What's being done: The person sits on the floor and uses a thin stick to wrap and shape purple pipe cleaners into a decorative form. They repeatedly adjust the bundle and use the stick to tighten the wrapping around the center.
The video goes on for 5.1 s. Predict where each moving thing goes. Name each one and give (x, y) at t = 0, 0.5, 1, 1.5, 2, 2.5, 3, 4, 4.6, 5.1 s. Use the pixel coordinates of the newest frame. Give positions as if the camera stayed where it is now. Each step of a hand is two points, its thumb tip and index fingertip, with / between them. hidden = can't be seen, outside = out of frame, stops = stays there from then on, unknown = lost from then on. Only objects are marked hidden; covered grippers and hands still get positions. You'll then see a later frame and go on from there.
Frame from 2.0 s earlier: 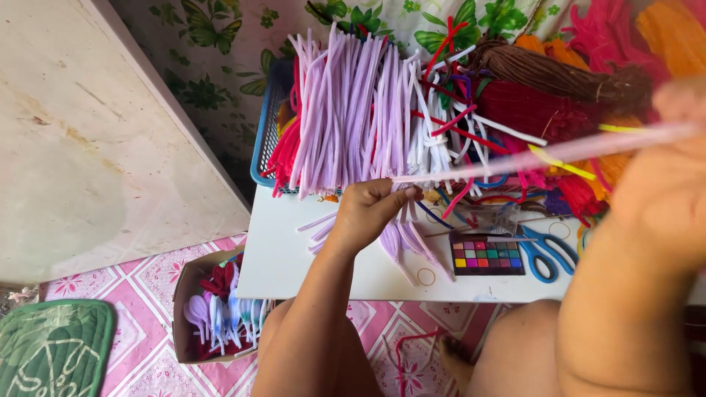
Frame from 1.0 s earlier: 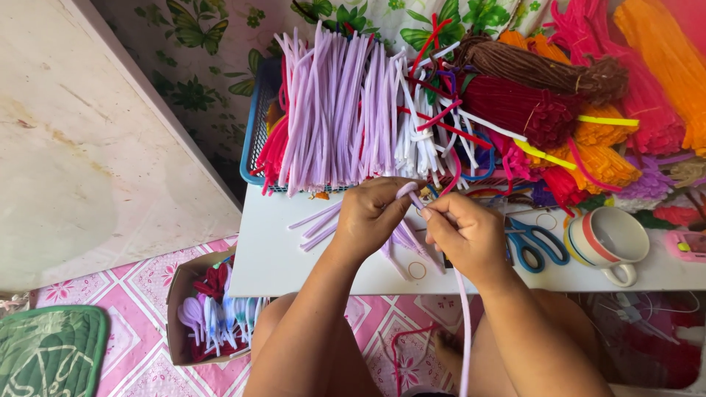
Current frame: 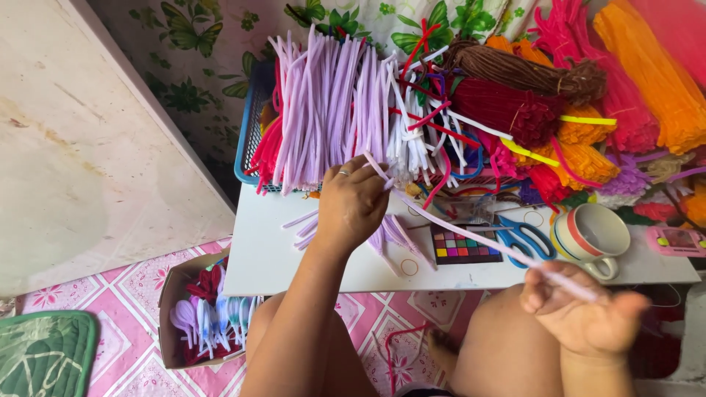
lavender pipe cleaner bundle shaped into a petal: (399, 192) (444, 229) (453, 236) (464, 243) (484, 268) (466, 291) (473, 286) (473, 297) (484, 283) (483, 281)
left hand: (383, 188)/(379, 194) (438, 233)/(435, 228) (441, 241)/(436, 238) (444, 257)/(438, 261) (471, 282)/(443, 280) (466, 299)/(449, 303) (471, 286)/(473, 290) (472, 290)/(474, 296) (481, 286)/(484, 291) (480, 288)/(478, 275)
right hand: (642, 299)/(542, 267) (468, 213)/(451, 201) (456, 217)/(430, 216) (532, 174)/(506, 175) (498, 227)/(487, 212) (480, 290)/(482, 286) (489, 286)/(499, 284) (493, 291)/(488, 287) (510, 278)/(494, 271) (495, 276)/(503, 272)

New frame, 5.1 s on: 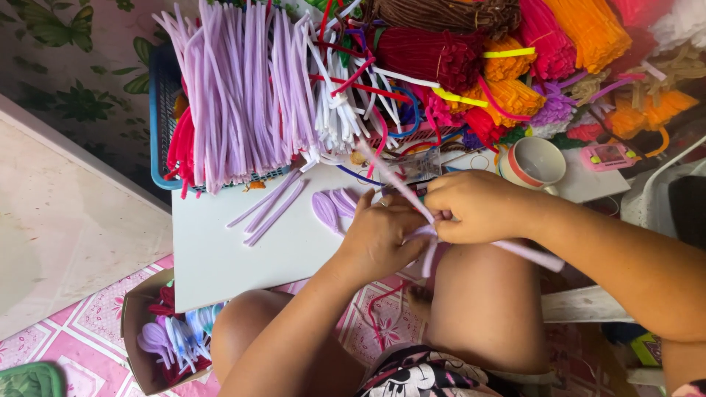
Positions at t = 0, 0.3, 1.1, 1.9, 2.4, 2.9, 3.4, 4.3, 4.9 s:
lavender pipe cleaner bundle shaped into a petal: (431, 232) (409, 215) (403, 196) (404, 194) (408, 194) (401, 216) (397, 225) (388, 244) (381, 243)
left hand: (429, 239)/(425, 227) (407, 212)/(405, 215) (386, 195)/(387, 182) (395, 205)/(394, 199) (400, 202)/(395, 207) (393, 226)/(391, 200) (387, 229)/(388, 236) (414, 245)/(419, 247) (406, 224)/(406, 229)
right hand: (441, 224)/(448, 219) (431, 210)/(435, 208) (420, 194)/(419, 194) (411, 197)/(414, 210) (381, 231)/(373, 228) (410, 222)/(423, 223) (413, 219)/(426, 221) (418, 223)/(405, 214) (407, 217)/(406, 218)

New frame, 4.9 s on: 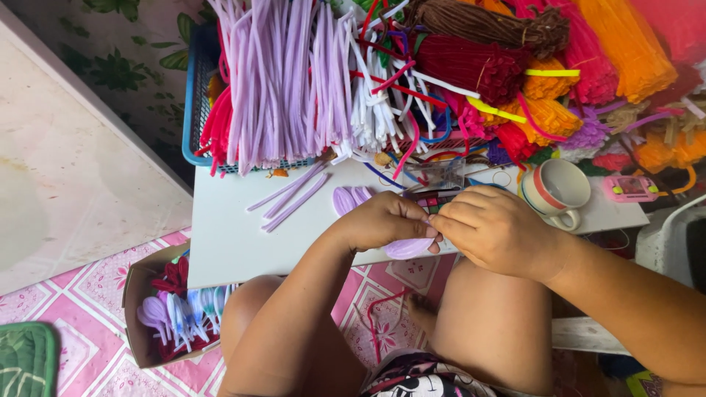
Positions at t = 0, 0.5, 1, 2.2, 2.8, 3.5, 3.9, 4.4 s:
lavender pipe cleaner bundle shaped into a petal: (408, 246) (404, 239) (417, 224) (436, 217) (425, 194) (431, 208) (416, 208) (444, 215)
left hand: (435, 230)/(434, 235) (433, 227)/(434, 224) (434, 213)/(439, 211) (437, 225)/(436, 232) (422, 206)/(417, 207) (423, 216)/(419, 217) (427, 193)/(431, 205) (435, 213)/(434, 220)
right hand: (441, 222)/(438, 224) (435, 213)/(437, 219) (461, 194)/(456, 191) (428, 195)/(438, 198) (434, 192)/(444, 197) (429, 197)/(435, 191) (440, 183)/(439, 176) (448, 212)/(454, 222)

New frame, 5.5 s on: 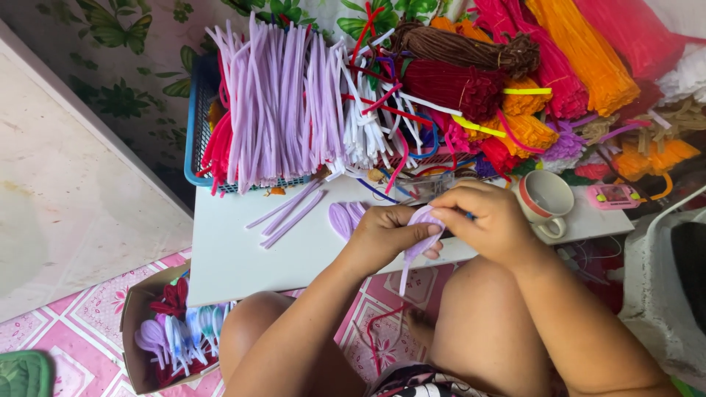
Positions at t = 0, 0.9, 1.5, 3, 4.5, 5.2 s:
lavender pipe cleaner bundle shaped into a petal: (424, 232) (430, 259) (409, 208) (330, 215) stops
lavender pipe cleaner petal: (340, 219) (340, 219) (340, 219) (357, 251) hidden (348, 242)
makeup brush with pale pink handle: hidden hidden hidden hidden (464, 200) (533, 190)
left hand: (442, 233)/(444, 232) (456, 262)/(449, 265) (356, 193)/(359, 189) (348, 260)/(344, 248) (404, 210)/(407, 203) (364, 218)/(360, 218)
right hand: (432, 208)/(431, 207) (448, 235)/(435, 229) (408, 232)/(414, 242) (444, 208)/(439, 201) (448, 210)/(437, 199) (513, 190)/(513, 184)

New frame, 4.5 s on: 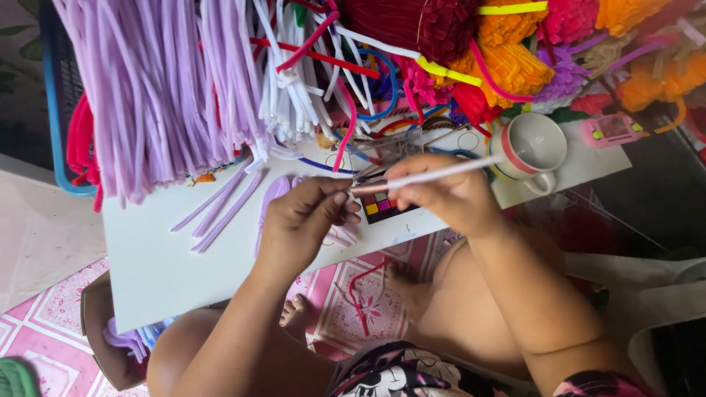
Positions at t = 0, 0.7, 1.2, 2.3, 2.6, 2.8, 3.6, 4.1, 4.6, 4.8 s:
lavender pipe cleaner petal: hidden (300, 226) (300, 226) (300, 226) (300, 226) (302, 218) (133, 230) (71, 243) (66, 247) (72, 242)
makeup brush with pale pink handle: (425, 176) (517, 145) (477, 151) (405, 191) (404, 188) (404, 184) (265, 160) (167, 219) (122, 255) (124, 236)
left hand: (349, 197)/(354, 185) (309, 201)/(304, 202) (254, 206)/(247, 206) (290, 233)/(279, 213) (288, 243)/(289, 211) (278, 226)/(287, 211) (166, 225)/(156, 212) (117, 231)/(117, 224) stops
right hand: (405, 193)/(392, 176) (491, 147)/(492, 137) (453, 157)/(449, 152) (398, 202)/(389, 191) (397, 200)/(391, 192) (401, 194)/(395, 187) (268, 164)/(251, 163) (129, 236)/(118, 217) (79, 270)/(68, 252) (68, 245)/(72, 227)

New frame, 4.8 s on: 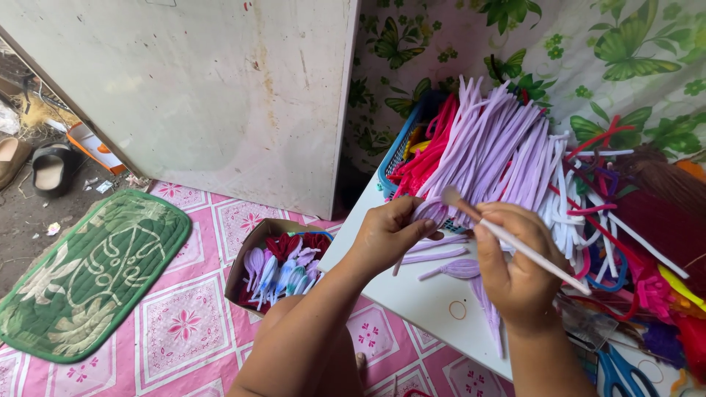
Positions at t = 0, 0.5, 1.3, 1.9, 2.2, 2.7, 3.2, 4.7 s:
lavender pipe cleaner petal: (430, 215) (434, 214) (434, 215) (410, 198) (406, 203) (405, 204) (420, 215) (415, 213)
makeup brush with pale pink handle: (514, 241) (523, 228) (499, 220) (649, 350) (637, 390) (595, 372) (573, 313) (502, 279)
left hand: (432, 225)/(436, 218) (434, 225)/(438, 219) (441, 223)/(442, 215) (415, 208)/(412, 191) (398, 204)/(388, 197) (398, 204)/(387, 200) (418, 215)/(416, 211) (415, 208)/(405, 211)
right hand: (480, 223)/(487, 218) (489, 212)/(495, 206) (468, 209)/(477, 206) (614, 342)/(617, 337) (606, 380)/(607, 374) (572, 368)/(573, 361) (534, 298)/(542, 292) (474, 269)/(478, 256)

